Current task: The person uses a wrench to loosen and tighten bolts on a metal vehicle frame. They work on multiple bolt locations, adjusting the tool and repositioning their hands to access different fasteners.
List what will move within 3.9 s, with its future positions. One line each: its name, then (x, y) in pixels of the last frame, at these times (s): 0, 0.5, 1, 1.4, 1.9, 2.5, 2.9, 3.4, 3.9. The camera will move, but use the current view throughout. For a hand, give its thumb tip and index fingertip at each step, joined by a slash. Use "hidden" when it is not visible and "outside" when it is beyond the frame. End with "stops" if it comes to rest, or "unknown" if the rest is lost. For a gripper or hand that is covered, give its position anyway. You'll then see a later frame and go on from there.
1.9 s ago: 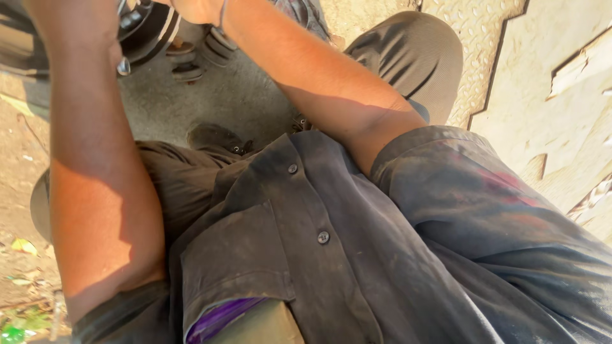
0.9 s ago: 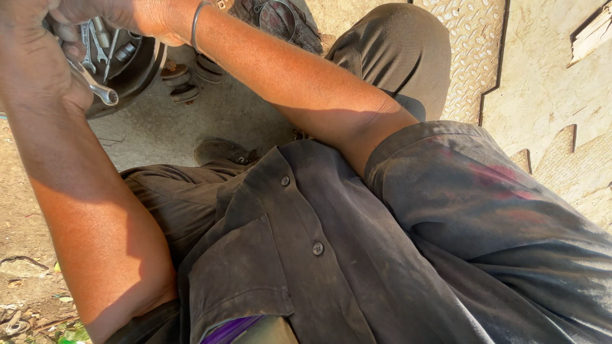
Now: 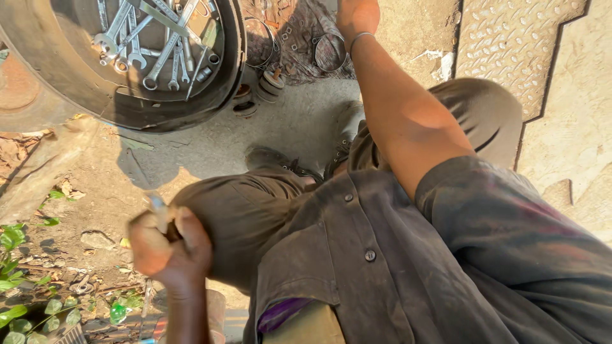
silver ring wrench: (163, 216) (222, 131) (329, 126) (302, 168) (292, 228) outside outside outside hidden
left hand: (179, 205)/(171, 217) (205, 127)/(214, 105) (304, 132)/(308, 120) (288, 152)/(288, 152) (294, 242)/(278, 230) outside outside outside outside
right hand: outside/(346, 6) (350, 188)/(345, 187) (182, 260)/(184, 245) (105, 199)/(119, 196) (266, 312)/(277, 306) outside outside outside outside/(330, 339)

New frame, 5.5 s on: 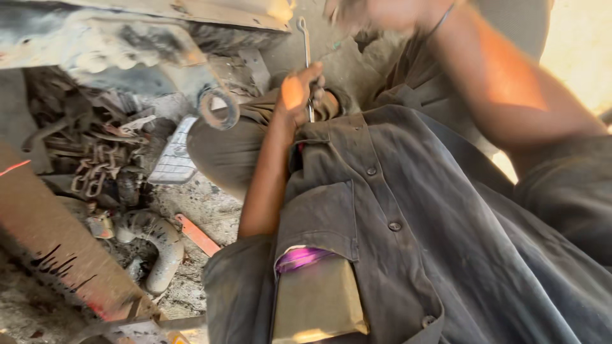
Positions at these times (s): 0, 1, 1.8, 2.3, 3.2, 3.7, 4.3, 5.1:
silver ring wrench: (308, 69) (314, 58) (315, 56) (317, 46) (314, 40) (317, 36) (317, 36) (297, 55)
rusty bolt with wide washer: hidden (186, 32) (180, 18) (182, 9) (176, 6) (182, 5) hidden hidden
left hand: (318, 63)/(318, 77) (325, 76)/(320, 72) (328, 75)/(323, 69) (327, 76)/(321, 69) (326, 75)/(320, 64) (329, 73)/(322, 60) (329, 69)/(322, 54) (294, 43)/(307, 45)
right hand: (351, 18)/(344, 13) (194, 24)/(182, 24) (180, 8)/(188, 7) outside outside/(196, 8) (184, 2)/(199, 6) outside/(205, 2) (357, 11)/(350, 7)

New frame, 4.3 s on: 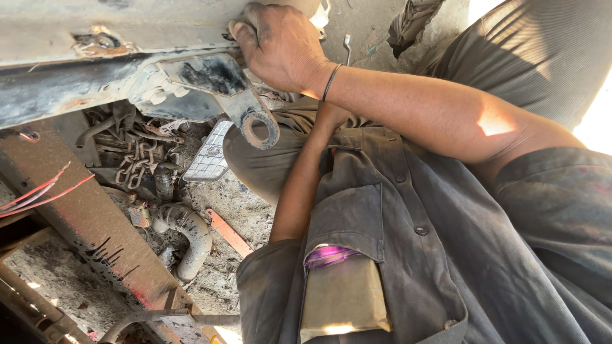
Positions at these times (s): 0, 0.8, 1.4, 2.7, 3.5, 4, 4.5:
silver ring wrench: (348, 57) (329, 75) (330, 70) (330, 68) (331, 42) (335, 35) (342, 106)
rusty bolt with washer: hidden hidden hidden (344, 60) (112, 18) (101, 19) hidden
left hand: (359, 88)/(352, 73) (326, 64)/(339, 67) (321, 58)/(340, 61) (328, 67)/(339, 69) (343, 87)/(341, 80) (345, 89)/(343, 79) (340, 79)/(345, 79)
right hand: (238, 28)/(251, 31) (390, 36)/(383, 32) (346, 66)/(345, 52) (347, 57)/(339, 51) (140, 21)/(131, 13) (106, 19)/(126, 9) unknown

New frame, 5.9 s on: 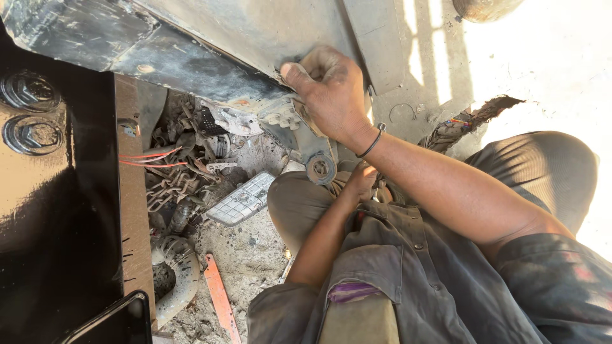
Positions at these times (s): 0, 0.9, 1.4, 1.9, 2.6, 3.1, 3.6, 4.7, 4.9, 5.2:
silver ring wrench: (377, 186) (376, 185) (375, 185) (376, 185) (368, 185) (372, 190) (370, 145) (373, 149) (372, 151) (369, 152)
rusty bolt with washer: (286, 75) (283, 70) (289, 68) (295, 65) (285, 63) hidden hidden hidden hidden hidden
left hand: (384, 161)/(389, 158) (383, 160)/(384, 159) (385, 159)/(386, 161) (384, 162)/(384, 163) (376, 162)/(379, 156) (370, 158)/(376, 151) (358, 133)/(382, 135) (362, 133)/(385, 138) (365, 132)/(383, 143) (365, 135)/(379, 140)
right hand: (285, 68)/(299, 83) (285, 64)/(295, 71) (293, 51)/(315, 81) (300, 59)/(308, 72) (292, 57)/(299, 66) unknown

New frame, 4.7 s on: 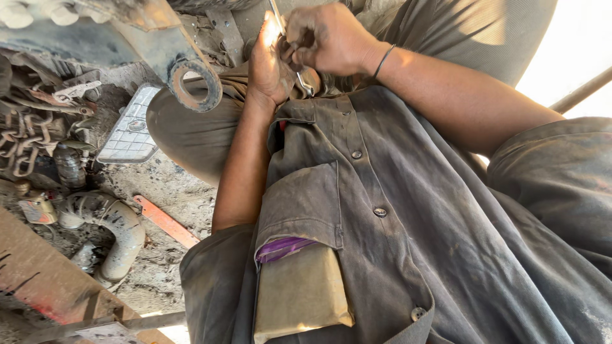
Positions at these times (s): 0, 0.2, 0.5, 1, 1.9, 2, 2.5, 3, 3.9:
silver ring wrench: (288, 40) (287, 44) (284, 46) (283, 43) (279, 26) (279, 24) (284, 23) (282, 27) (284, 28)
small rusty bolt: hidden hidden (293, 38) (303, 17) (310, 16) (308, 22) (308, 14) (304, 24) (308, 27)
left hand: (264, 20)/(298, 18) (266, 18)/(298, 26) (270, 22)/(292, 24) (286, 28)/(295, 20) (295, 24)/(297, 16) (299, 26)/(296, 16) (298, 20)/(301, 15) (292, 22)/(303, 20) (290, 19)/(305, 25)
right hand: (296, 56)/(300, 40) (295, 47)/(295, 34) (297, 38)/(297, 31) (312, 16)/(314, 21) (316, 17)/(316, 9) (315, 19)/(318, 12) (317, 13)/(324, 3) (321, 38)/(319, 8) (305, 48)/(318, 28)

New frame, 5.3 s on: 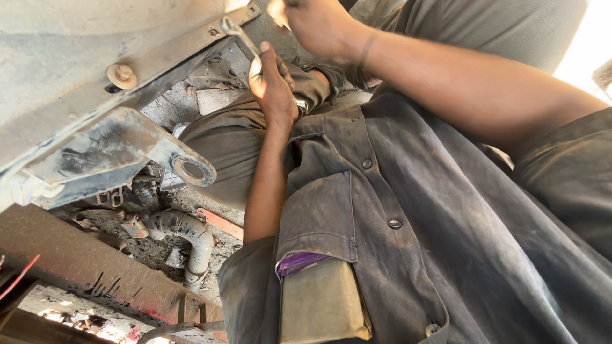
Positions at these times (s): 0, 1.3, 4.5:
silver ring wrench: (260, 60) (288, 56) (282, 56)
small rusty bolt: (278, 10) (225, 34) hidden
left hand: (264, 44)/(277, 65) (304, 54)/(307, 70) (294, 51)/(299, 72)
right hand: (290, 23)/(281, 21) (226, 26)/(230, 31) (256, 29)/(253, 23)

